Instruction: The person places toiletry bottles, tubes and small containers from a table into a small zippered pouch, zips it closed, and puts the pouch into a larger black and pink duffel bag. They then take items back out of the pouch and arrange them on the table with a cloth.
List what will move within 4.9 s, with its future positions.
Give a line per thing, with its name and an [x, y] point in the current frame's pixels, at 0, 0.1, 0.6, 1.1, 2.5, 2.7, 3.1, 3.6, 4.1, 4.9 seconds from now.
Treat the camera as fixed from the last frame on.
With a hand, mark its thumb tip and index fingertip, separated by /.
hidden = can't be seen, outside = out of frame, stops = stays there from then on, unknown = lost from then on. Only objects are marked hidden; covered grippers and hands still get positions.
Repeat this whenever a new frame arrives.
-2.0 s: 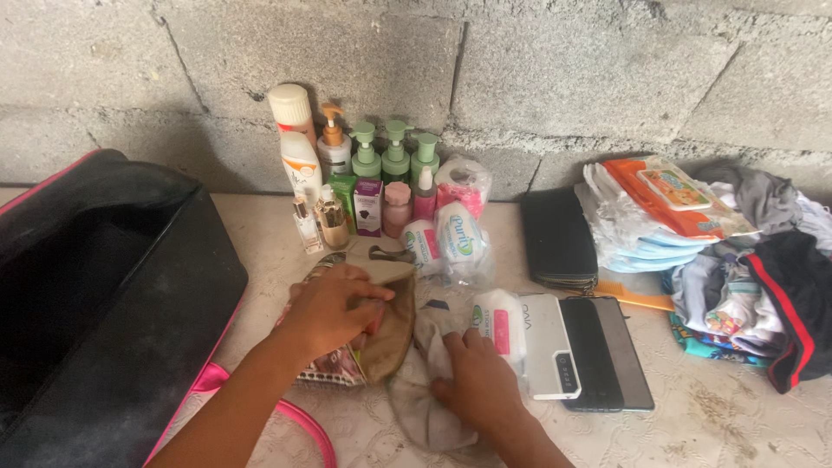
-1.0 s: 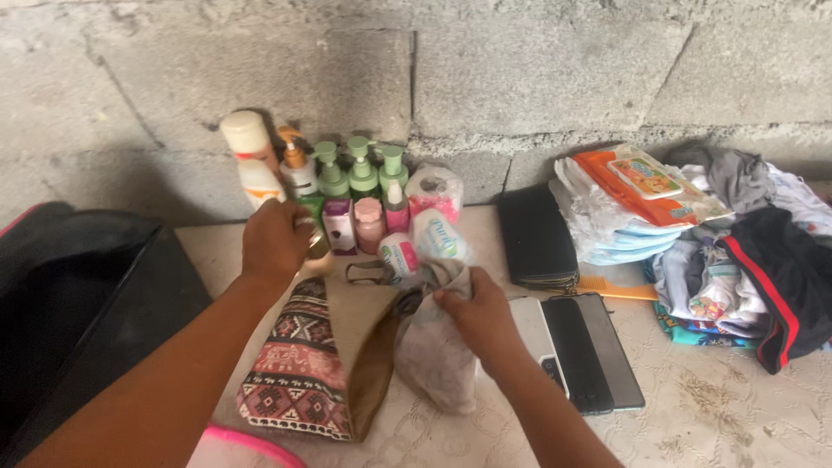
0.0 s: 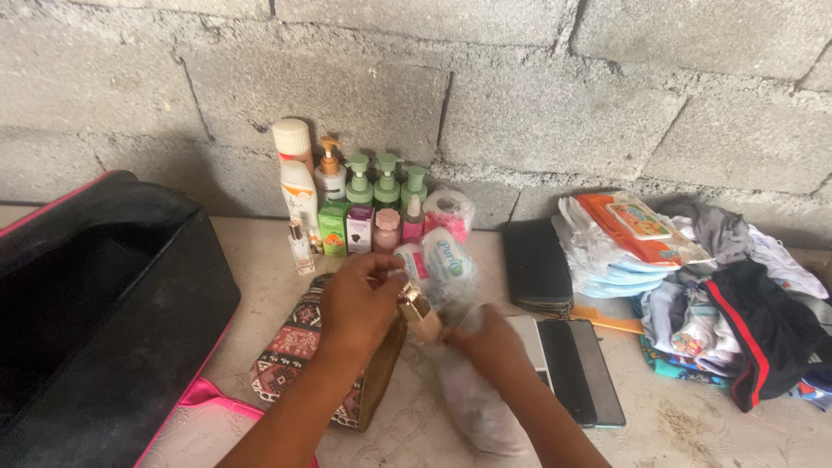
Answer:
patterned zippered pouch: [312, 358] [312, 358] [314, 346] [301, 334] [330, 336] [339, 336] [328, 335] [331, 347] stops
grey cloth: [478, 396] [474, 409] [460, 408] [460, 408] [460, 408] [466, 389] [460, 377] [418, 297] [406, 245] [405, 288]
gold pump bottle: [419, 312] [420, 328] [431, 335] [355, 299] [315, 337] stops
small clear perfume bottle: [300, 247] [300, 247] [300, 247] [300, 247] [300, 247] [300, 247] [300, 247] [299, 246] [323, 209] [319, 292]
left hand: [402, 277]/[396, 264] [421, 290]/[418, 277] [368, 360]/[380, 328] [268, 324]/[296, 276] [294, 312]/[311, 281] [301, 300]/[315, 278] [291, 269]/[302, 267] [298, 246]/[281, 223] [314, 201]/[310, 199] [319, 277]/[310, 263]
right hand: [445, 333]/[467, 324] [436, 348]/[465, 306] [426, 326]/[446, 307] [371, 296]/[384, 280] [381, 272]/[379, 260] [428, 344]/[449, 330] [446, 331]/[447, 322] [427, 255]/[427, 247] [418, 217]/[423, 199] [414, 260]/[421, 248]

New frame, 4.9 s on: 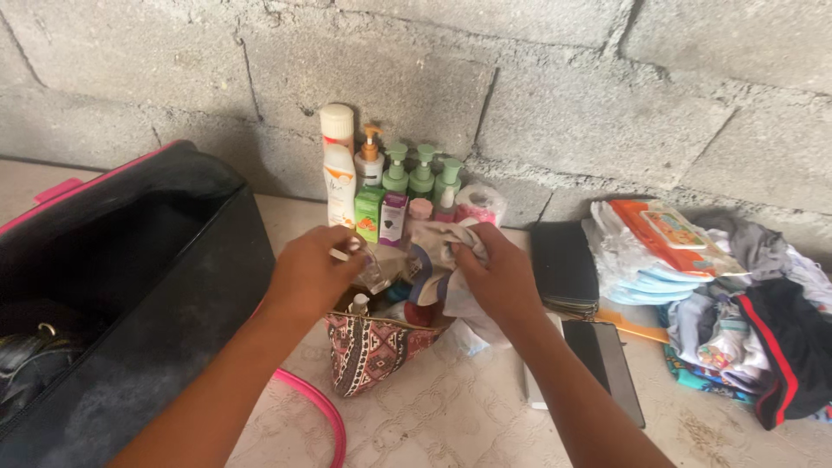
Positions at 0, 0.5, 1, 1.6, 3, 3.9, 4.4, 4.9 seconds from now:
patterned zippered pouch: [377, 335] [377, 335] [377, 335] [368, 310] [364, 322] [364, 322] [368, 334] [372, 332]
grey cloth: [449, 270] [483, 324] [474, 367] [424, 338] [468, 264] [442, 376] stops
small clear perfume bottle: [367, 268] [380, 274] [365, 292] stops
pink bottle with scalloped cap: [419, 216] [419, 216] [419, 216] [419, 216] [434, 201] [336, 243] [348, 265] [367, 284]
left hand: [367, 254]/[358, 241] [386, 267]/[380, 251] [335, 282]/[316, 265] [328, 270]/[318, 270] [432, 194]/[414, 181] [330, 235]/[309, 210] [350, 271]/[347, 235] [350, 263]/[338, 240]
right hand: [457, 246]/[463, 236] [475, 275]/[476, 256] [413, 331]/[452, 286] [420, 276]/[419, 275] [490, 226]/[492, 225] [437, 275]/[447, 253] [415, 307]/[396, 283] [398, 300]/[398, 270]

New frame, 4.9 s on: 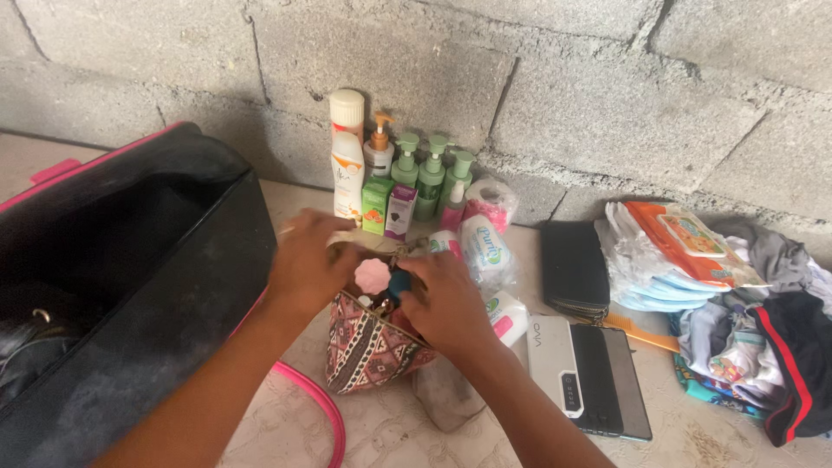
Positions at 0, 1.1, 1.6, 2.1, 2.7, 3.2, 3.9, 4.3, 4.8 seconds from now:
patterned zippered pouch: [374, 328] [374, 332] [355, 334] [375, 327] [399, 292] stops
grey cloth: [446, 390] [446, 390] [446, 390] [446, 390] [472, 329] [466, 340] [586, 364] [521, 251] [488, 280]
left hand: [355, 255]/[343, 231] [348, 393]/[363, 375] [323, 354]/[330, 328] [364, 268]/[370, 263] [386, 226]/[384, 223] [424, 233]/[420, 229] [485, 271]/[485, 264] [443, 215]/[445, 212] [438, 206]/[446, 181]
right hand: [404, 296]/[404, 266] [382, 268]/[394, 254] [400, 281]/[398, 258] [466, 278]/[471, 258] [474, 317]/[477, 313] [453, 329]/[457, 316] [616, 333]/[587, 327] [547, 247]/[514, 243] [482, 270]/[472, 260]

